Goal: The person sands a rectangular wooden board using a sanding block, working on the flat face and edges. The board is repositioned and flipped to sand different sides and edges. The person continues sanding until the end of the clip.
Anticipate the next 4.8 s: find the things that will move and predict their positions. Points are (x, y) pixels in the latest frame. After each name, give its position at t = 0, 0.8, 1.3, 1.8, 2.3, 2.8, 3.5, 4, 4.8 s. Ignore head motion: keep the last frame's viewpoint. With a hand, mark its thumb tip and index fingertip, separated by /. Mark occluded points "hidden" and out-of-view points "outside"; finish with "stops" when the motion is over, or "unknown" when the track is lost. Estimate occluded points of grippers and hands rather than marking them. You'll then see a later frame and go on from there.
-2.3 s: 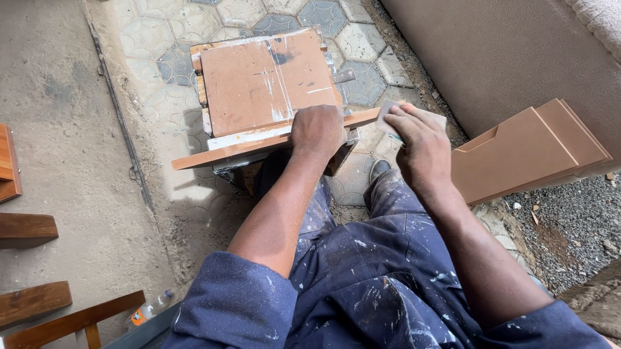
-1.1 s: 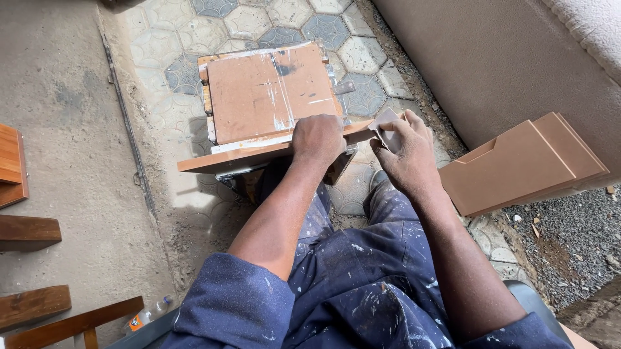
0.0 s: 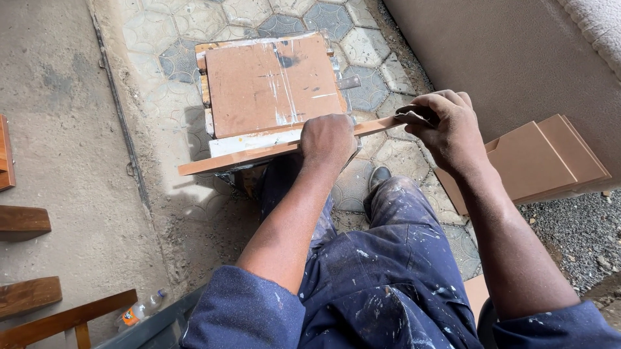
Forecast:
grey sandpaper piece: (416, 113) (384, 123) (382, 122) (400, 118) (372, 129) (412, 118) (409, 125) (402, 129) (430, 120)
right hand: (402, 130)/(410, 101) (380, 128)/(381, 118) (380, 128)/(378, 120) (395, 124)/(395, 111) (368, 142)/(365, 124) (414, 139)/(411, 100) (397, 148)/(369, 112) (382, 142)/(359, 121) (409, 131)/(392, 105)

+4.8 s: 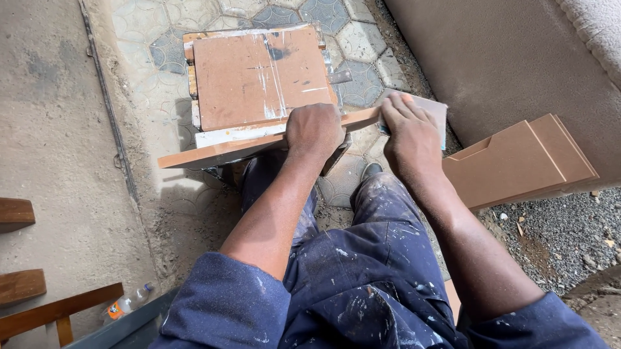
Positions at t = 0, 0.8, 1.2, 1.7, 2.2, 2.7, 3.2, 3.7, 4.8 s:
grey sandpaper piece: (417, 116) (411, 114) (412, 114) (399, 97) (363, 107) (384, 97) (365, 109) (393, 97) (413, 104)
left hand: (335, 117)/(331, 126) (334, 114)/(330, 118) (337, 115)/(330, 117) (334, 113)/(331, 118) (334, 112)/(332, 118) (337, 118)/(333, 121) (339, 112)/(332, 119) (336, 116)/(331, 121) (344, 114)/(334, 104)
right hand: (396, 127)/(380, 101) (395, 131)/(380, 107) (403, 122)/(404, 95) (391, 115)/(389, 107) (357, 124)/(354, 120) (382, 114)/(378, 107) (365, 128)/(356, 121) (412, 103)/(376, 102) (399, 102)/(399, 109)

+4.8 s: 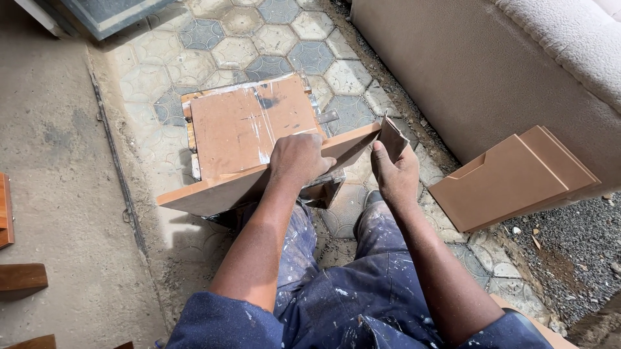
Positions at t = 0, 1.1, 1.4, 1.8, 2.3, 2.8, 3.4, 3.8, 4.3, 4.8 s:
tan rectangular wooden board: (272, 174) (274, 179) (280, 177) (272, 180) (277, 181) stops
grey sandpaper piece: (393, 139) (387, 144) (346, 158) (380, 144) (389, 136) (387, 170) (373, 195) (373, 185) (370, 173) (354, 185)
left hand: (331, 155)/(322, 145) (330, 162)/(325, 161) (299, 164)/(298, 168) (309, 167)/(301, 172) (307, 165)/(306, 170) (328, 165)/(326, 170) (329, 168)/(325, 174) (330, 169)/(325, 173) (334, 169)/(339, 163) (324, 165)/(336, 159)
right hand: (380, 138)/(381, 144) (376, 173)/(355, 139) (334, 187)/(315, 155) (370, 156)/(350, 136) (366, 150)/(354, 132) (380, 152)/(391, 150) (364, 161)/(379, 174) (388, 158)/(386, 175) (389, 157)/(387, 164) (367, 154)/(366, 173)

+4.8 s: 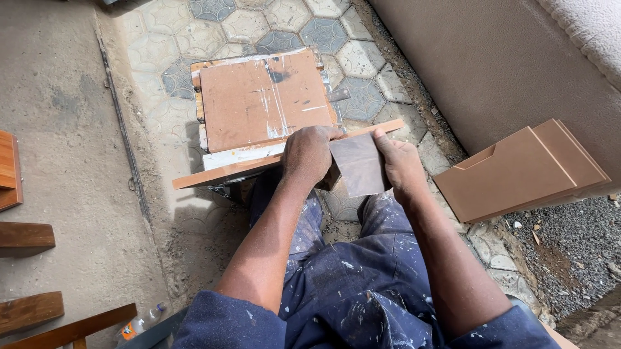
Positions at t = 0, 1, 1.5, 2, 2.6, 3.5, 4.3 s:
grey sandpaper piece: (360, 165) (372, 145) (347, 153) (404, 98) (408, 110) (410, 95) (401, 102)
left hand: (332, 142)/(345, 136) (337, 146)/(330, 111) (328, 137)/(326, 109) (339, 151)/(331, 117) (338, 142)/(327, 121) (337, 129)/(328, 113) (346, 128)/(344, 113)
right hand: (376, 134)/(373, 153) (388, 121)/(387, 130) (363, 126)/(362, 131) (411, 104)/(415, 95) (416, 119)/(402, 106) (400, 122)/(384, 95) (395, 114)/(396, 87)

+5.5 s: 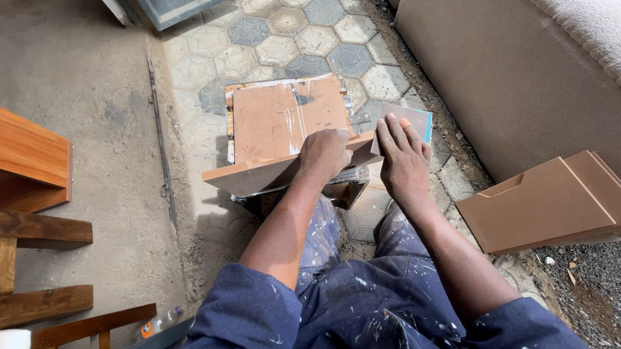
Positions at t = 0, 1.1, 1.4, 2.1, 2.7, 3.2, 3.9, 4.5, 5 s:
tan rectangular wooden board: (303, 165) (335, 155) (337, 152) (347, 151) (353, 157) (357, 162) (364, 156) (374, 155) (382, 160)
grey sandpaper piece: (405, 128) (398, 121) (389, 120) (381, 121) (352, 151) (363, 148) (373, 155) (382, 147) (419, 137)
left hand: (347, 149)/(347, 142) (299, 161)/(300, 164) (304, 163)/(302, 164) (312, 170)/(310, 170) (310, 179)/(311, 181) (321, 181)/(320, 186) (341, 193)/(340, 192) (368, 207)/(371, 176) (382, 214)/(376, 180)
right hand: (393, 156)/(380, 123) (390, 141)/(377, 112) (386, 143)/(368, 112) (386, 145)/(361, 112) (351, 164)/(327, 156) (366, 173)/(337, 145) (372, 190)/(354, 143) (396, 178)/(381, 129) (418, 150)/(391, 139)

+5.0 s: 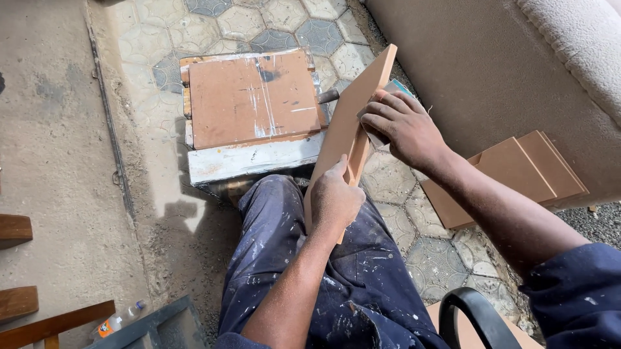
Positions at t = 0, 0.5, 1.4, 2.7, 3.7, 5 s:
tan rectangular wooden board: (351, 139) (346, 131) (344, 123) (336, 115) (296, 127) (255, 163)
grey sandpaper piece: (388, 114) (357, 153) (371, 146) (377, 150) (379, 127) (368, 142)
left hand: (352, 195)/(345, 160) (345, 188)/(346, 155) (340, 181)/(343, 155) (363, 162)/(346, 131) (347, 160)/(342, 125) (330, 151)/(315, 142)
right hand: (387, 128)/(360, 117) (360, 185)/(346, 140) (373, 169)/(331, 152) (374, 167)/(371, 148) (371, 135)/(380, 134) (354, 138)/(384, 133)

